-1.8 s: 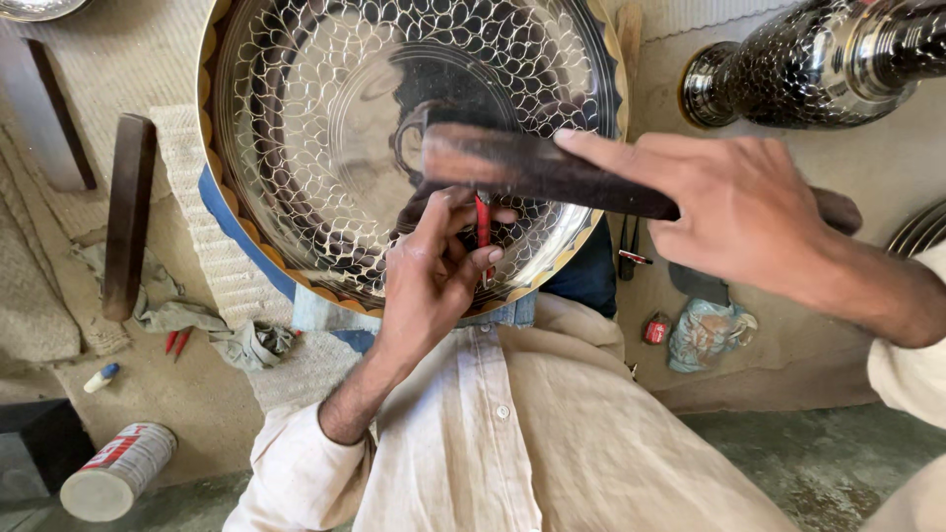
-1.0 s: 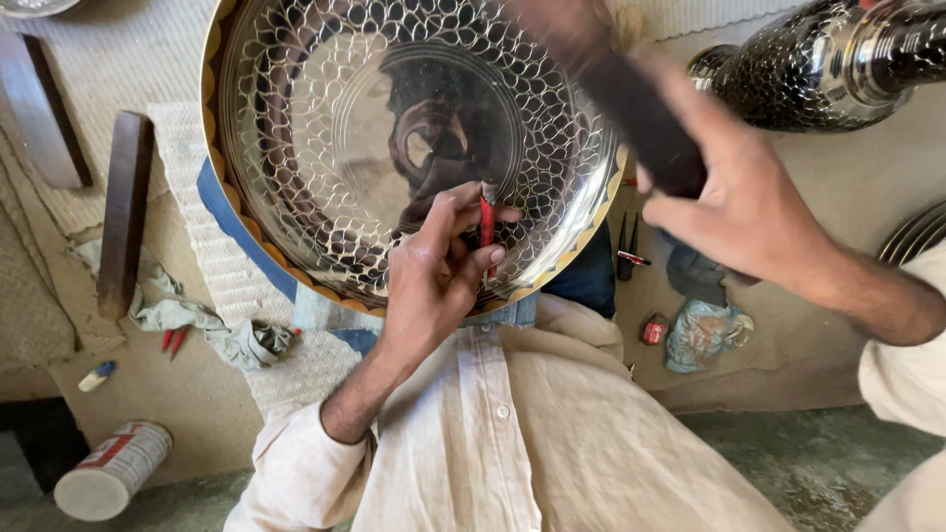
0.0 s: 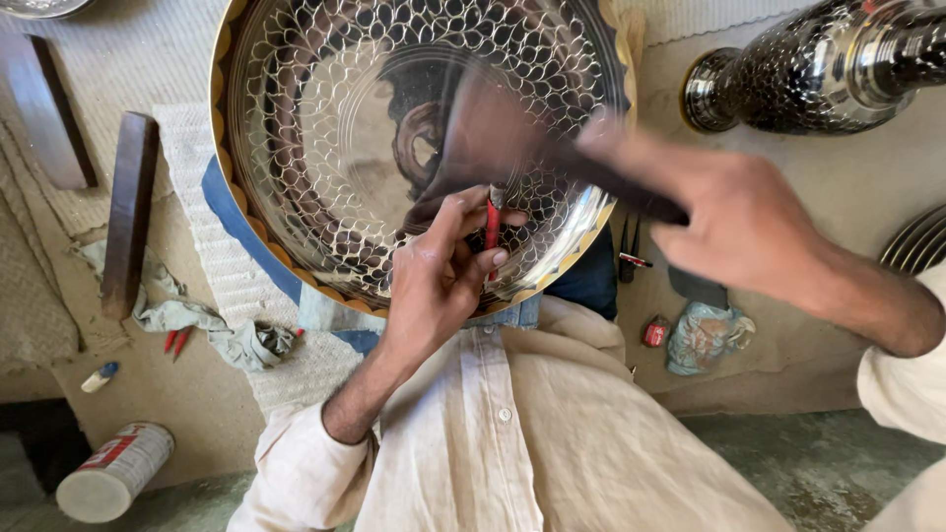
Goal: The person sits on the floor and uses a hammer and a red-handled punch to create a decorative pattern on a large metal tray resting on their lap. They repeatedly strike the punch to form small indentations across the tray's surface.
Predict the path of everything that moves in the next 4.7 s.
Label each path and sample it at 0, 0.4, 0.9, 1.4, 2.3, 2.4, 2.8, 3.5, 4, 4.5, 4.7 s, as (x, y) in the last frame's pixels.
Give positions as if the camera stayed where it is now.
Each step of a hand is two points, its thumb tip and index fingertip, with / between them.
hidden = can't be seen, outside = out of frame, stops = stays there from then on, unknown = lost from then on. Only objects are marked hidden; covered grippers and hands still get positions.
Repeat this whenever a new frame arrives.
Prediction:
dark wooden mallet stick: (621, 177) (666, 117) (716, 90) (713, 115) hidden hidden hidden hidden hidden hidden hidden
red-handled punch: (492, 229) (494, 226) (488, 226) (143, 270) (153, 269) (154, 268) (158, 268) (349, 297) (505, 321) (505, 337) (492, 351)
braided cloth rope: hidden hidden hidden outside outside outside (396, 268) (551, 295) (540, 300) (508, 308) (501, 305)
left hand: (496, 255)/(482, 195) (499, 252)/(486, 193) (497, 249)/(477, 193) (202, 257)/(137, 253) (214, 285)/(194, 267) (225, 283)/(178, 266) (247, 342)/(252, 311) (543, 298)/(539, 272) (513, 321)/(518, 293) (501, 332)/(504, 308) (494, 331)/(501, 304)
right hand: (668, 223)/(614, 122) (666, 211)/(633, 97) (679, 183)/(724, 14) (656, 173)/(720, 108) outside (816, 17)/(770, 28) (587, 213)/(576, 206) (565, 305)/(586, 294) (550, 326)/(555, 317) (527, 321)/(523, 302) (530, 328)/(524, 319)

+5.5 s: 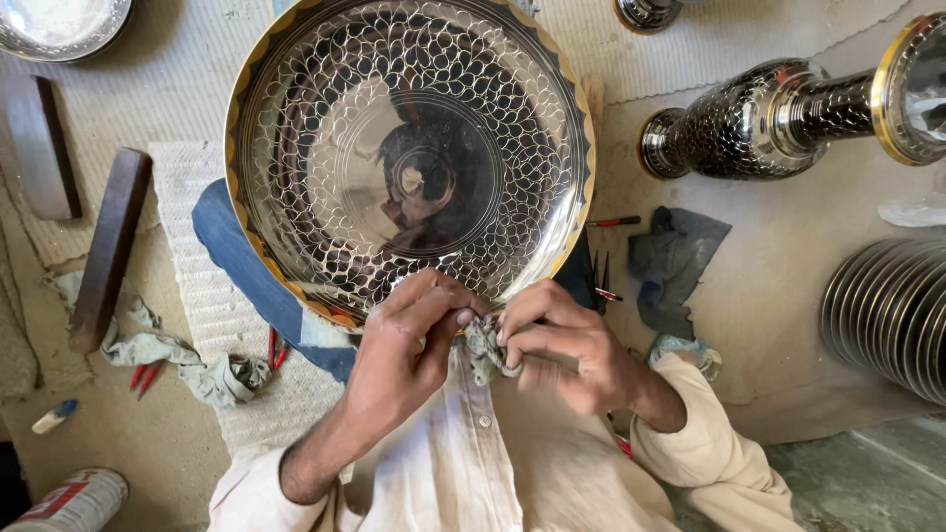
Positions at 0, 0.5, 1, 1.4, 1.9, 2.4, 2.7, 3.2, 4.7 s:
large patterned metal tray: (409, 163) (409, 163) (409, 163) (409, 163) (409, 163) (415, 152) (416, 174) (394, 168) (436, 155)
red-handled punch: hidden hidden hidden hidden hidden hidden (214, 248) hidden (221, 317)
braided cloth rope: (485, 343) (529, 336) (593, 358) (498, 237) (433, 94) (417, 123) (422, 140) (380, 74) (405, 86)
left hand: (460, 313)/(477, 304) (493, 343)/(506, 324) (567, 366)/(575, 332) (273, 262)/(306, 251) (273, 161)/(263, 169) (278, 180)/(276, 161) (194, 190)/(195, 156) (153, 113)/(182, 118) (246, 338)/(205, 298)
right hand: (514, 384)/(520, 357) (551, 341)/(570, 348) (590, 408)/(604, 288) (716, 195)/(718, 191) (622, 105)/(612, 104) (571, 184)/(575, 177) (605, 151)/(607, 137) (569, 110)/(578, 70) (588, 260)/(622, 231)

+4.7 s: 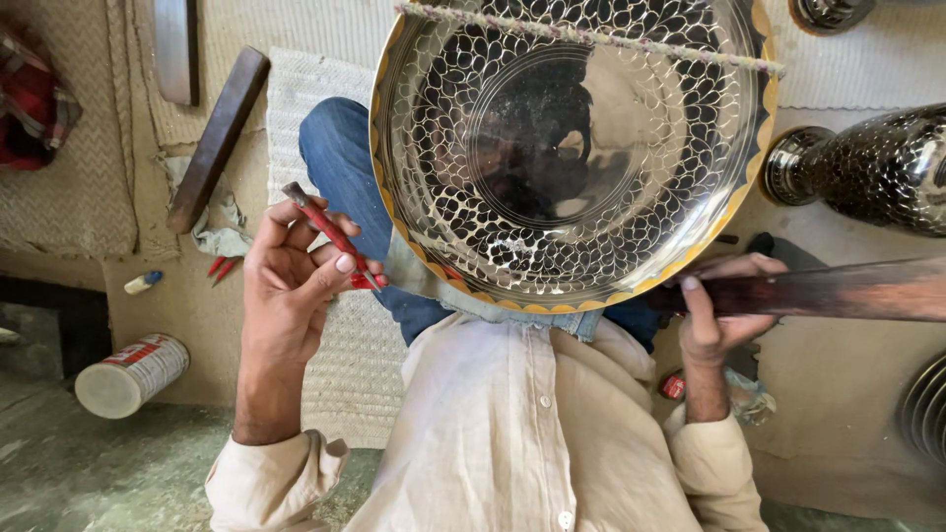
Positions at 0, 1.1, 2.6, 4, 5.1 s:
large patterned metal tray: (571, 126) (607, 117) stops
dark wooden mallet stick: (806, 291) (787, 234) (764, 192) (743, 235) (758, 209)
red-handled punch: (331, 233) (582, 237) (602, 242) (611, 244) (609, 246)
left hand: (349, 261)/(321, 211) (593, 265)/(591, 195) (601, 269)/(605, 204) (607, 267)/(621, 203) (604, 271)/(615, 215)
right hand: (692, 277)/(742, 256) (713, 319)/(758, 277) (758, 279)/(748, 183) (768, 281)/(770, 171) (763, 295)/(762, 187)

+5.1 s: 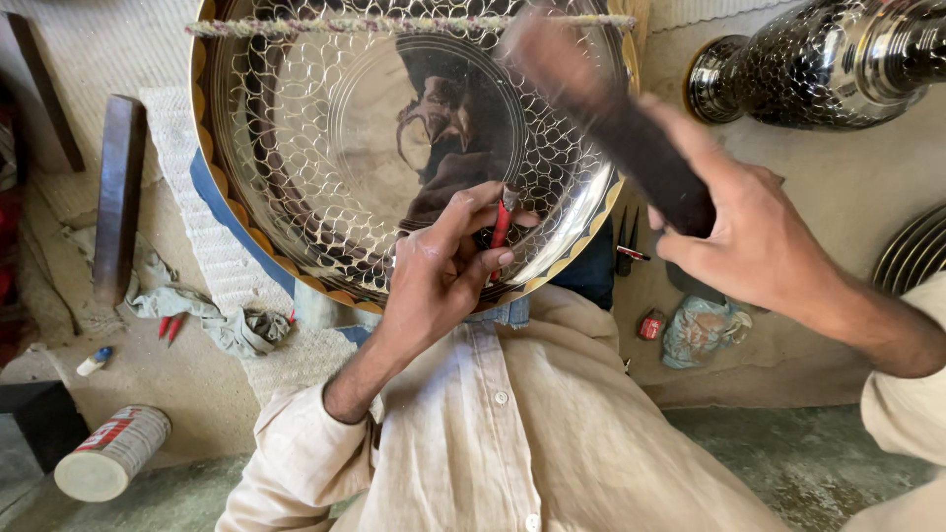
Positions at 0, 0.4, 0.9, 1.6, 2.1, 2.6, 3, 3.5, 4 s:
dark wooden mallet stick: (639, 148) (637, 150) (631, 170) (698, 158) (604, 138) (603, 103) (589, 116) (597, 178) (597, 181)
red-handled punch: (500, 228) (500, 230) (498, 236) (463, 214) (466, 218) (461, 209) (465, 212) (468, 216) (476, 215)
left hand: (504, 253)/(494, 194) (503, 257)/(497, 191) (501, 259)/(499, 196) (481, 234)/(449, 173) (479, 235)/(459, 180) (475, 230)/(455, 178) (477, 232)/(460, 185) (479, 232)/(465, 189) (483, 234)/(470, 182)
right hand: (671, 233)/(632, 126) (666, 233)/(628, 139) (677, 237)/(650, 129) (589, 232)/(640, 176) (629, 186)/(660, 86) (617, 184)/(556, 111) (629, 188)/(569, 111) (653, 202)/(592, 126) (650, 206)/(621, 121)

